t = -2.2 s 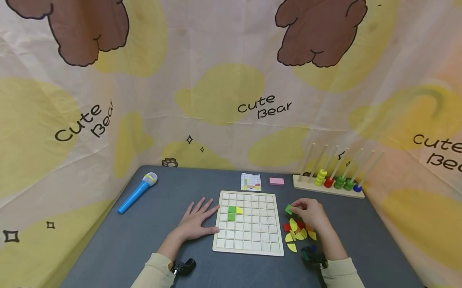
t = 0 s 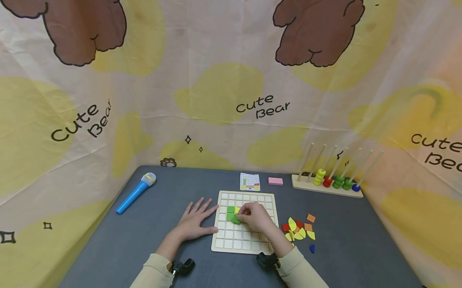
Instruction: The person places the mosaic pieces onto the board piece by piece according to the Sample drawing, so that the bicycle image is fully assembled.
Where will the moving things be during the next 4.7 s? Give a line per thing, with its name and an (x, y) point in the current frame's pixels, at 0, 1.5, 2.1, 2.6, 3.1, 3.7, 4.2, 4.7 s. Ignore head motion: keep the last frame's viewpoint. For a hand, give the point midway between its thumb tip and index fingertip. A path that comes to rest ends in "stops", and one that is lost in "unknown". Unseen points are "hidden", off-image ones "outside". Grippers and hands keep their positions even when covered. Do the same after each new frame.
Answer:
right hand: (235, 218) (231, 222) (248, 216) (261, 215) (274, 217) (285, 223) stops

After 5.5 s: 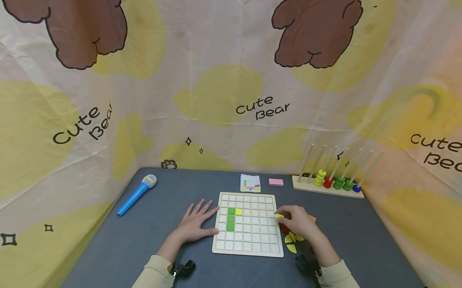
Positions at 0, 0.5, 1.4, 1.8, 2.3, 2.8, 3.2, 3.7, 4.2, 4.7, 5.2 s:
yellow mosaic tile: (279, 216) (269, 216) (247, 220) (239, 222) (229, 224) (221, 233) stops
right hand: (274, 218) (263, 219) (243, 221) (235, 222) (225, 224) (219, 232) (218, 234) (226, 231) (241, 224) (254, 218) (267, 215)

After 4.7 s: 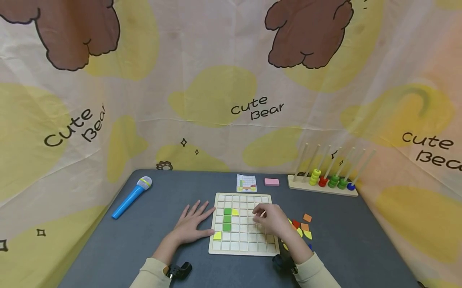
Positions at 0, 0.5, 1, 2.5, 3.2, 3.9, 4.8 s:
yellow mosaic tile: hidden hidden hidden (290, 221) (286, 213) (271, 211) (249, 216)
right hand: (250, 218) (263, 215) (277, 218) (286, 221) (283, 211) (267, 211) (246, 218)

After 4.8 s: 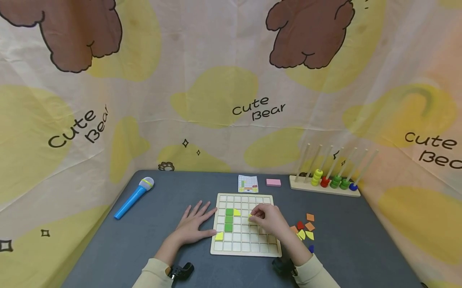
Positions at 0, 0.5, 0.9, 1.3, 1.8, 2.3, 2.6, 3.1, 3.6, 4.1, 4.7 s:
yellow mosaic tile: (251, 217) (243, 225) (235, 229) (229, 234) stops
right hand: (248, 219) (240, 225) (231, 230) (226, 234) (224, 238) (225, 236) (233, 232) (249, 228) (266, 231) (280, 239) (282, 240)

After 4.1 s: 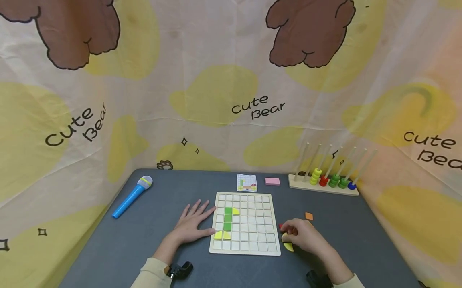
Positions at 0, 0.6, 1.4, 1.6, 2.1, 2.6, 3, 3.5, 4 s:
yellow quarter-circle tile: (284, 237) (285, 236) (285, 226) (283, 223) (274, 219) (266, 220) (258, 221) (248, 227) (238, 232)
right hand: (279, 238) (281, 239) (280, 229) (278, 226) (269, 223) (261, 222) (253, 224) (244, 230) (232, 231)

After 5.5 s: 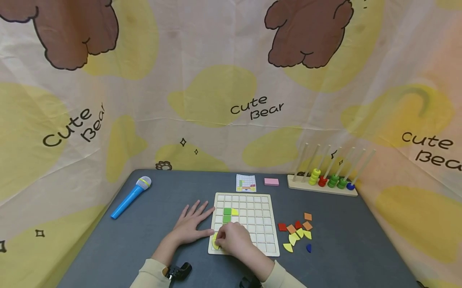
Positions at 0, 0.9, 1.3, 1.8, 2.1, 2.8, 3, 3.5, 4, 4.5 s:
yellow quarter-circle tile: (288, 247) (288, 247) (288, 247) (288, 247) (288, 247) (288, 247) (287, 247) (288, 245) (285, 231) (277, 224)
right hand: (213, 244) (214, 243) (222, 235) (242, 228) (257, 229) (279, 241) (283, 248) (286, 249) (281, 233) (271, 226)

